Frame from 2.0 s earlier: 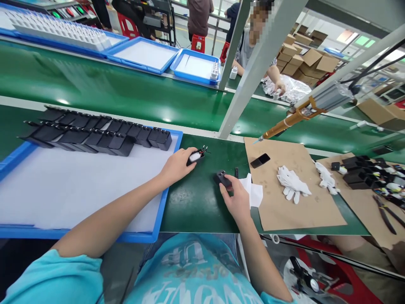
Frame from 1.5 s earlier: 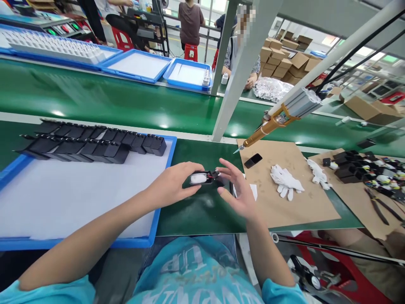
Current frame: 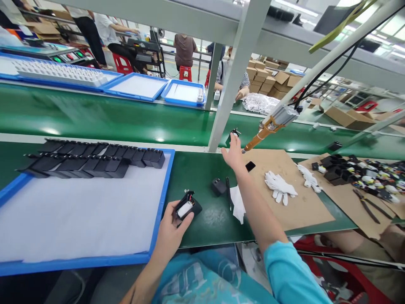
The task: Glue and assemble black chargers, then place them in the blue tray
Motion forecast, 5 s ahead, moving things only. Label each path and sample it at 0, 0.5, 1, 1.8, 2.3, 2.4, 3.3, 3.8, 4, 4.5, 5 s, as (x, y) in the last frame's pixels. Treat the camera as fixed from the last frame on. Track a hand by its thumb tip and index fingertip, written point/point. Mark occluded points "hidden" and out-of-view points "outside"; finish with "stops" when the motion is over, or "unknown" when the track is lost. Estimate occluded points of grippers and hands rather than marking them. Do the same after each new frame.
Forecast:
black charger: (187, 209) (168, 214) (170, 216) (171, 214) (173, 211) (174, 212) (175, 213) (180, 212) (182, 213) (180, 210) (182, 201)
black charger: (235, 134) (228, 134) (212, 157) (200, 165) stops
gold and silver glue dispenser: (269, 126) (269, 126) (269, 126) (266, 125) (245, 148) (245, 159) (243, 169) (239, 173) (240, 175) (251, 170) (273, 167)
left hand: (189, 212)/(184, 205) (172, 217)/(167, 210) (174, 220)/(169, 212) (176, 217)/(170, 208) (179, 216)/(173, 202) (180, 215)/(175, 203) (181, 217)/(175, 204) (187, 213)/(179, 202) (190, 214)/(180, 203) (185, 214)/(182, 203) (189, 201)/(187, 191)
right hand: (224, 149)/(230, 135) (222, 134)/(226, 133) (211, 160)/(213, 149) (247, 142)/(260, 133) (220, 165)/(215, 153) (218, 176)/(213, 164) (218, 186)/(210, 172) (213, 193)/(204, 176) (211, 196)/(201, 182) (234, 185)/(216, 175) (251, 185)/(234, 174)

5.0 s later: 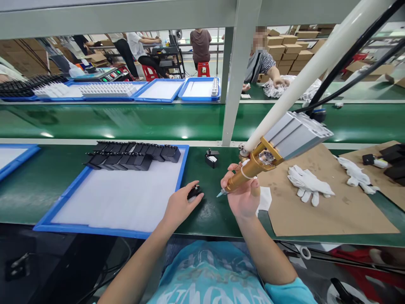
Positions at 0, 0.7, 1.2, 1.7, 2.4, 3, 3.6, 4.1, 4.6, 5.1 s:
black charger: (194, 192) (194, 193) (196, 195) (196, 199) (187, 200) (166, 173) (178, 152) (173, 153) stops
black charger: hidden hidden hidden hidden (256, 124) (256, 124) (256, 124) (256, 124) (233, 104) (199, 189)
gold and silver glue dispenser: (265, 157) (266, 158) (269, 158) (271, 157) (275, 154) (277, 154) (283, 165) (303, 182) (302, 183) (294, 173)
left hand: (200, 193)/(199, 183) (196, 198)/(200, 184) (199, 197)/(203, 197) (200, 200)/(201, 193) (183, 186)/(192, 182) (170, 173)/(167, 166) (187, 150)/(181, 138) (233, 128)/(232, 120) (211, 124)/(215, 120) (186, 186)/(204, 184)
right hand: (256, 178)/(240, 167) (260, 179)/(243, 172) (263, 180)/(244, 171) (265, 179)/(245, 170) (265, 179)/(251, 167) (264, 178)/(251, 167) (275, 188)/(255, 176) (301, 202)/(279, 188) (289, 198)/(280, 183) (279, 198)/(267, 176)

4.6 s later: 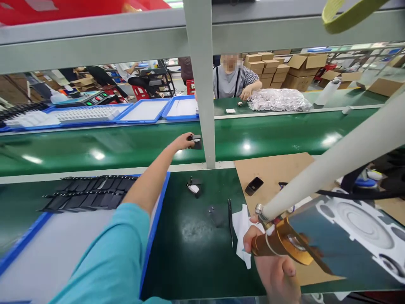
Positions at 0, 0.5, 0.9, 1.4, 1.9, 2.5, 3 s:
black charger: (195, 141) (160, 256) (156, 262) (176, 251) (179, 255) (175, 256) (175, 255)
gold and silver glue dispenser: (293, 239) (280, 225) (272, 222) (242, 193) (251, 194) (234, 194) (237, 198)
left hand: (193, 147)/(197, 141) (162, 229)/(185, 223) (180, 247)/(178, 211) (194, 241)/(187, 220) (194, 239)/(191, 224) (192, 246)/(188, 228) (192, 246)/(188, 228)
right hand: (282, 256)/(269, 227) (267, 265)/(251, 224) (251, 265)/(237, 227) (219, 231)/(212, 203) (227, 230)/(221, 204) (211, 234)/(206, 206) (211, 237)/(206, 207)

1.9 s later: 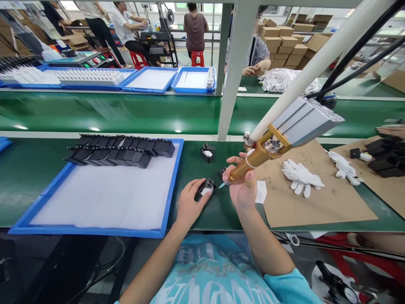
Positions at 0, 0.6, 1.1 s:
gold and silver glue dispenser: (272, 144) (260, 142) (263, 143)
right hand: (249, 170)/(241, 156) (238, 169)/(229, 156) (240, 170)/(230, 156)

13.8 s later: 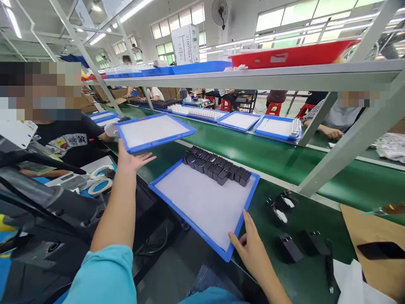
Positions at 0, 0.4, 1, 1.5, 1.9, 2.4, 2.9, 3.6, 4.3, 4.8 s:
black charger: (290, 248) (290, 248) (290, 248) (290, 248) (290, 248) (290, 248) (288, 243) (288, 245) (280, 253) (279, 243)
blue tray with white liner: (206, 194) (201, 194) (169, 161) (157, 147) (157, 147) (157, 147) (157, 147) hidden hidden hidden
blue tray with white liner: (154, 131) (149, 129) (127, 110) (160, 157) (195, 183) (214, 187) (209, 184) (192, 179) stops
left hand: (121, 141)/(138, 147) (131, 148)/(135, 145) (76, 152)/(85, 136) (134, 187)/(136, 174) (192, 220)/(184, 205) (215, 230)/(217, 217) (212, 213)/(209, 200) (257, 233)/(262, 222) (282, 262)/(283, 230) (244, 227)/(248, 218)
right hand: (234, 231)/(244, 210) (232, 225)/(241, 201) (180, 182)/(190, 166) (178, 194)/(177, 189) (221, 233)/(221, 215) (289, 256)/(284, 248) (288, 251)/(283, 240) (288, 246)/(291, 243) (288, 244)/(275, 244) (277, 254)/(274, 238)

